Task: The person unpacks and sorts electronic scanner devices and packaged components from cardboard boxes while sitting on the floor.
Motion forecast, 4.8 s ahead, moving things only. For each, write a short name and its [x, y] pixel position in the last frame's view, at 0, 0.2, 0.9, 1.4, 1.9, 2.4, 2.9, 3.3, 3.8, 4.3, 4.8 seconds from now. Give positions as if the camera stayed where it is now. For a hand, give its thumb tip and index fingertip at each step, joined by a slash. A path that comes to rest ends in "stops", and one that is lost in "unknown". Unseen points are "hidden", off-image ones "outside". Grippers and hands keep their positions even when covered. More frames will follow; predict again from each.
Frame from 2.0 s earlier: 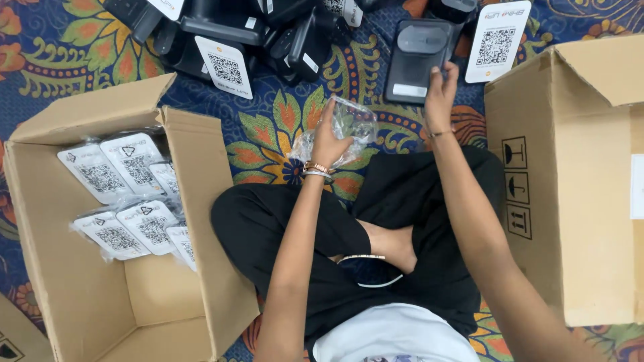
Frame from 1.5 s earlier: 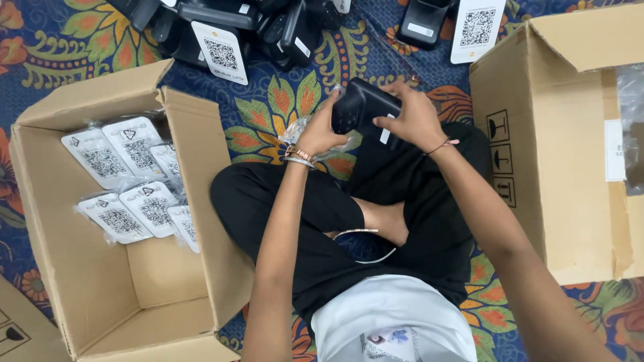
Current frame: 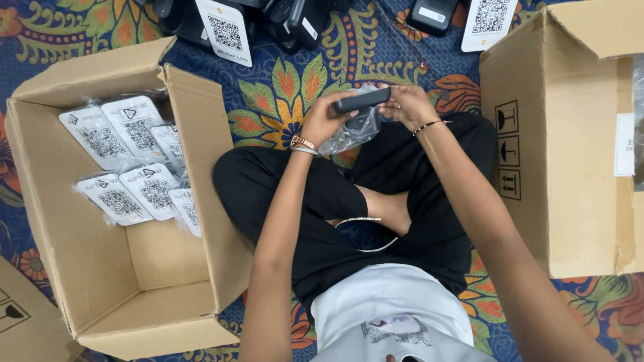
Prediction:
black QR code device: [359, 109] [357, 106] [361, 115] [365, 113] [370, 105] [370, 90] [357, 86] [290, 101] [117, 190] [139, 219] [145, 222]
clear plastic bag: [352, 126] [355, 116] [361, 104] [363, 96] [369, 104] [370, 94] [356, 86] [290, 100] [117, 190] [139, 219] [147, 223]
left hand: [355, 116]/[355, 94] [353, 116]/[358, 85] [335, 103]/[350, 73] [352, 107]/[343, 93] [351, 117]/[357, 115] [363, 111]/[356, 89] [356, 114]/[347, 86] [280, 72]/[274, 58] [91, 176]/[77, 164] [94, 200]/[117, 196] [116, 212]/[119, 210]
right hand: [388, 88]/[382, 93] [384, 80]/[379, 84] [389, 68]/[387, 72] [408, 63]/[394, 67] [372, 115]/[378, 107] [386, 110]/[378, 101] [372, 87]/[390, 76] [305, 71]/[299, 69] [119, 163]/[117, 141] [135, 200]/[131, 186] [116, 201]/[116, 187]

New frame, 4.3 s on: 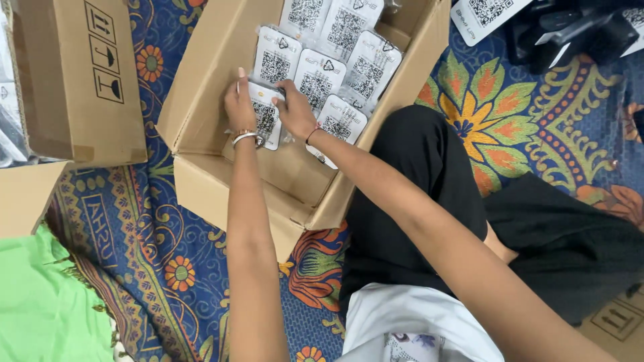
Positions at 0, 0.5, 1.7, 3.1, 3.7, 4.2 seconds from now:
black QR code device: [264, 116] [277, 124] [248, 91] [242, 127] stops
clear plastic bag: [264, 116] [277, 126] [248, 91] [245, 122] stops
left hand: [242, 73]/[254, 83] [264, 98]/[261, 97] [228, 104]/[230, 111] [525, 136]/[529, 116] outside outside
right hand: [273, 98]/[278, 84] [267, 89]/[274, 77] [269, 95]/[252, 64] [582, 145]/[593, 131] outside outside

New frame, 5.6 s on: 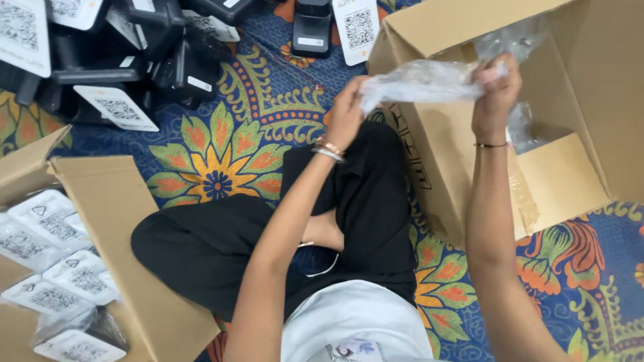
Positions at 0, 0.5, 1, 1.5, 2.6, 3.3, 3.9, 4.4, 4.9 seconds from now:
black QR code device: [357, 27] [357, 27] [356, 24] [326, 53] [269, 166] [241, 145] [248, 145] [260, 133] [253, 166]
clear plastic bag: [428, 82] [243, 118] [241, 116] [232, 114] [226, 141] [243, 143] [261, 138] [277, 126] [258, 153]
left hand: [366, 89]/[375, 83] [266, 136]/[262, 125] [229, 129]/[223, 112] [226, 139]/[210, 106] [252, 169]/[241, 130] [296, 167]/[259, 146] [257, 155]/[269, 146] [285, 157]/[287, 156] [270, 159]/[262, 139]
right hand: [493, 69]/[493, 78] [273, 161]/[273, 158] [348, 43]/[369, 11] [329, 68]/[342, 59] [275, 170]/[255, 146] [267, 125]/[277, 110] [245, 140]/[236, 113] [260, 108]/[262, 84] [238, 147]/[215, 121]

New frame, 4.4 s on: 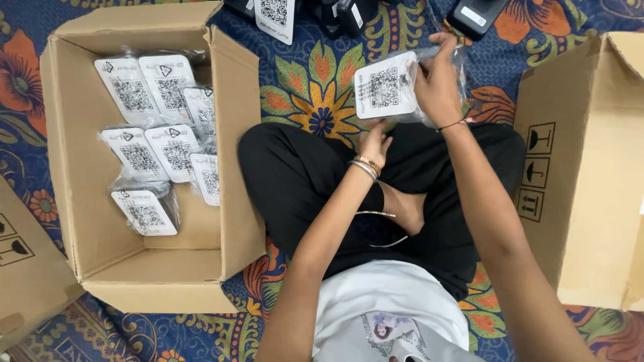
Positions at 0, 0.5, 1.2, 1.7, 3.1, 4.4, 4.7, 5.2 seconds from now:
black QR code device: [387, 87] [380, 118] [384, 113] [384, 113] [182, 131] [158, 196] [155, 203] [161, 197]
clear plastic bag: [404, 87] [387, 107] [385, 97] [389, 106] [190, 123] [165, 190] [161, 197] [166, 193]
left hand: [384, 123]/[382, 122] [390, 118]/[387, 94] [367, 83]/[367, 85] [368, 88]/[378, 88] [171, 133]/[182, 116] [175, 195]/[173, 204] [172, 203]/[171, 208] [174, 204]/[172, 208]
right hand: [415, 62]/[437, 37] [382, 91]/[377, 53] [394, 76]/[396, 76] [417, 79]/[410, 80] [151, 102]/[144, 73] [175, 179]/[144, 164] [178, 191]/[142, 179] [168, 181]/[155, 167]

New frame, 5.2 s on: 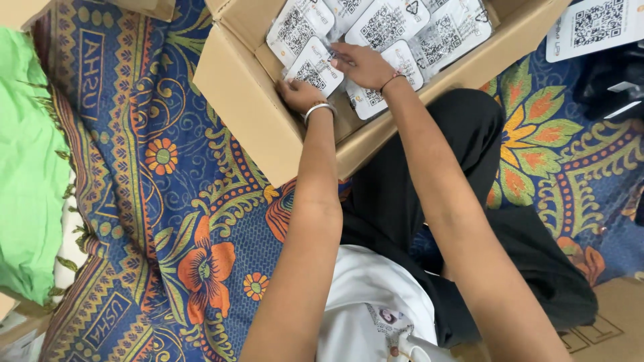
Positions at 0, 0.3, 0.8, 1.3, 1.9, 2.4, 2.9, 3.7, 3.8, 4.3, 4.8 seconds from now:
black QR code device: [315, 70] [315, 69] [319, 73] [326, 70] [324, 68] [296, 101] stops
clear plastic bag: [315, 70] [315, 69] [319, 73] [326, 70] [324, 68] [296, 101] stops
left hand: [287, 79]/[278, 79] [291, 75]/[279, 75] [294, 77]/[283, 76] [302, 72]/[291, 70] [299, 75]/[295, 77] [505, 73]/[524, 60] [592, 267]/[630, 262] outside outside outside outside
right hand: [331, 65]/[332, 45] [333, 63]/[331, 45] [338, 63]/[358, 78] [344, 59]/[353, 52] [345, 67]/[348, 46] [499, 92]/[506, 82] [643, 279]/outside outside outside outside outside

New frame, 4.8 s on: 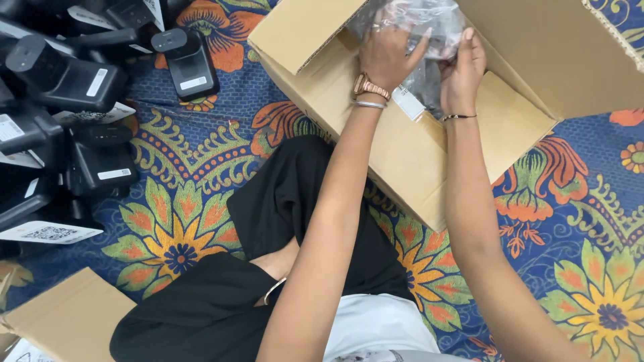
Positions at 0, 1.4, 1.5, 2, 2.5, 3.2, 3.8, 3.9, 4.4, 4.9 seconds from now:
black QR code device: [104, 160] [104, 160] [104, 160] [104, 160] [78, 162] [157, 173] [164, 232] [156, 231] [126, 239] [130, 243]
clear plastic bag: [428, 28] [176, 186] [160, 188] [91, 220] [83, 221] [95, 229] [125, 218] [130, 226] [127, 224] [127, 236]
left hand: [424, 39]/[413, 28] [219, 207]/[216, 193] [194, 216]/[191, 206] [112, 241]/[67, 231] [112, 239]/[81, 225] [139, 235]/[91, 227] [154, 241]/[118, 213] [157, 241]/[130, 208] [145, 231]/[102, 248] [101, 222]/[101, 212]
right hand: [465, 32]/[450, 38] [209, 176]/[224, 187] [197, 177]/[216, 184] [110, 171]/[106, 164] [107, 182]/[85, 139] [199, 172]/[188, 178] [190, 224]/[172, 199] [190, 232]/[164, 217] [139, 233]/[125, 219] [106, 231]/[81, 223]

